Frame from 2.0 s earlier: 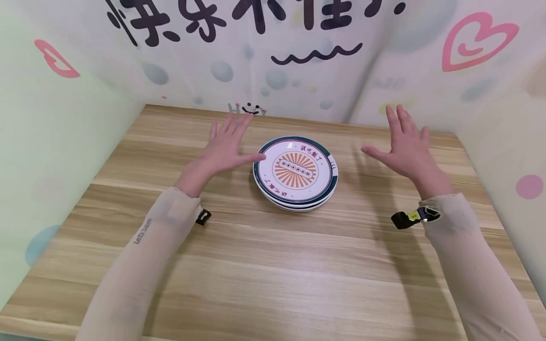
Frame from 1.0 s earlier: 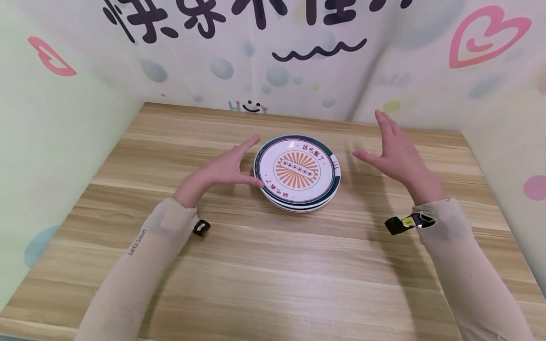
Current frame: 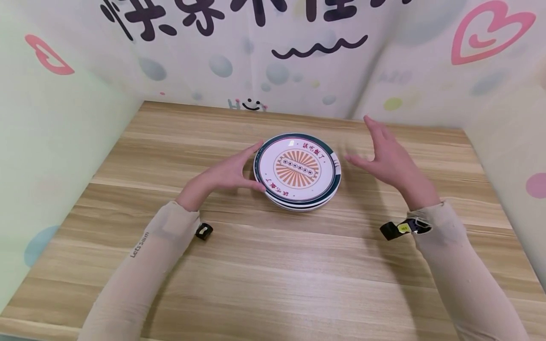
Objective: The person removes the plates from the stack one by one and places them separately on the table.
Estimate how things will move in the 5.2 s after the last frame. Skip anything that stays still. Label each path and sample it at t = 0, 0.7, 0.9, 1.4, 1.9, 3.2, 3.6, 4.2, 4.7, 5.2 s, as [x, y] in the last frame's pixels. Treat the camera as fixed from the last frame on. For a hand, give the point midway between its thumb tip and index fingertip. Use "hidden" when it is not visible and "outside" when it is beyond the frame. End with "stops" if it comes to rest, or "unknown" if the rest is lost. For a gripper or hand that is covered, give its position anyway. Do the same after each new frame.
small white plate with orange sunburst: [298, 168] [298, 168] [298, 168] [298, 168] [299, 168] [300, 168] [306, 173] [307, 168] [310, 163] [316, 156]
right hand: [355, 136] [346, 143] [343, 145] [332, 151] [325, 160] [333, 154] [337, 164] [338, 161] [342, 156] [348, 150]

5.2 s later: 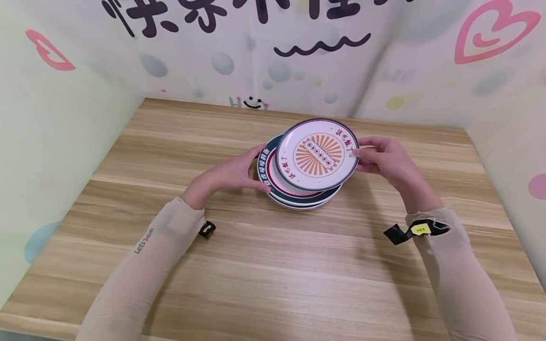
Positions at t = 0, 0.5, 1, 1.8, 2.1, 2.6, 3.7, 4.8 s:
small white plate with orange sunburst: [318, 154] [325, 146] [332, 140] [347, 132] [354, 129] [363, 125] hidden [373, 139]
right hand: [351, 149] [359, 143] [367, 140] [381, 135] [386, 134] [394, 135] unknown

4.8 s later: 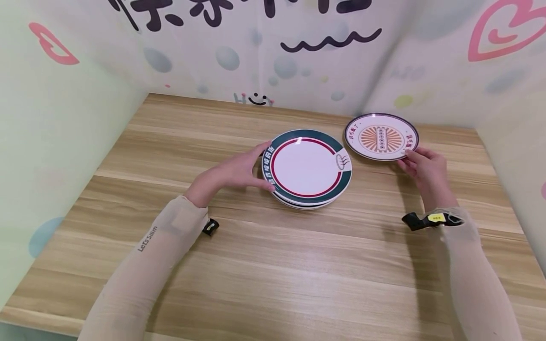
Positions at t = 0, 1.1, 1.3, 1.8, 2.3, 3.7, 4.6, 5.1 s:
right hand: [404, 148] [411, 152] [414, 152] [415, 151] [406, 149] [371, 150] [356, 153] [348, 156]

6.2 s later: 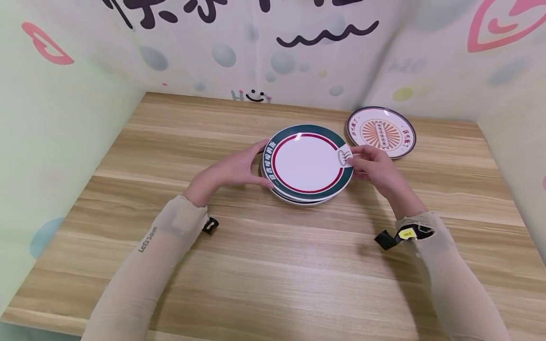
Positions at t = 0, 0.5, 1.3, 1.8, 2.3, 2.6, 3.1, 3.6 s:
teal-rimmed plate with red ring: [308, 162] [314, 160] [325, 154] [334, 150] [345, 147] [352, 144] [367, 141] [384, 139]
right hand: [347, 155] [354, 153] [366, 149] [375, 147] [385, 146] [393, 144] [408, 144] [426, 144]

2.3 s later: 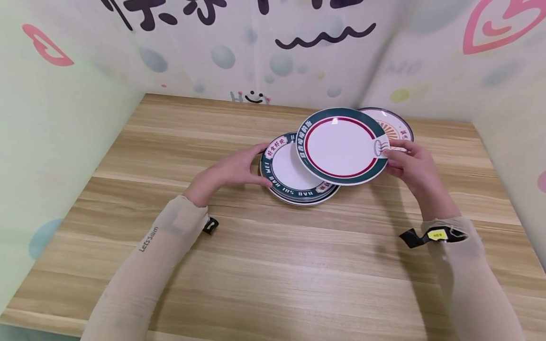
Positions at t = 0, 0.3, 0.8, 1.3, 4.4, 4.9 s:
teal-rimmed plate with red ring: [343, 147] [350, 145] [365, 141] [382, 139] hidden hidden
right hand: [382, 146] [390, 145] [405, 144] [423, 144] unknown

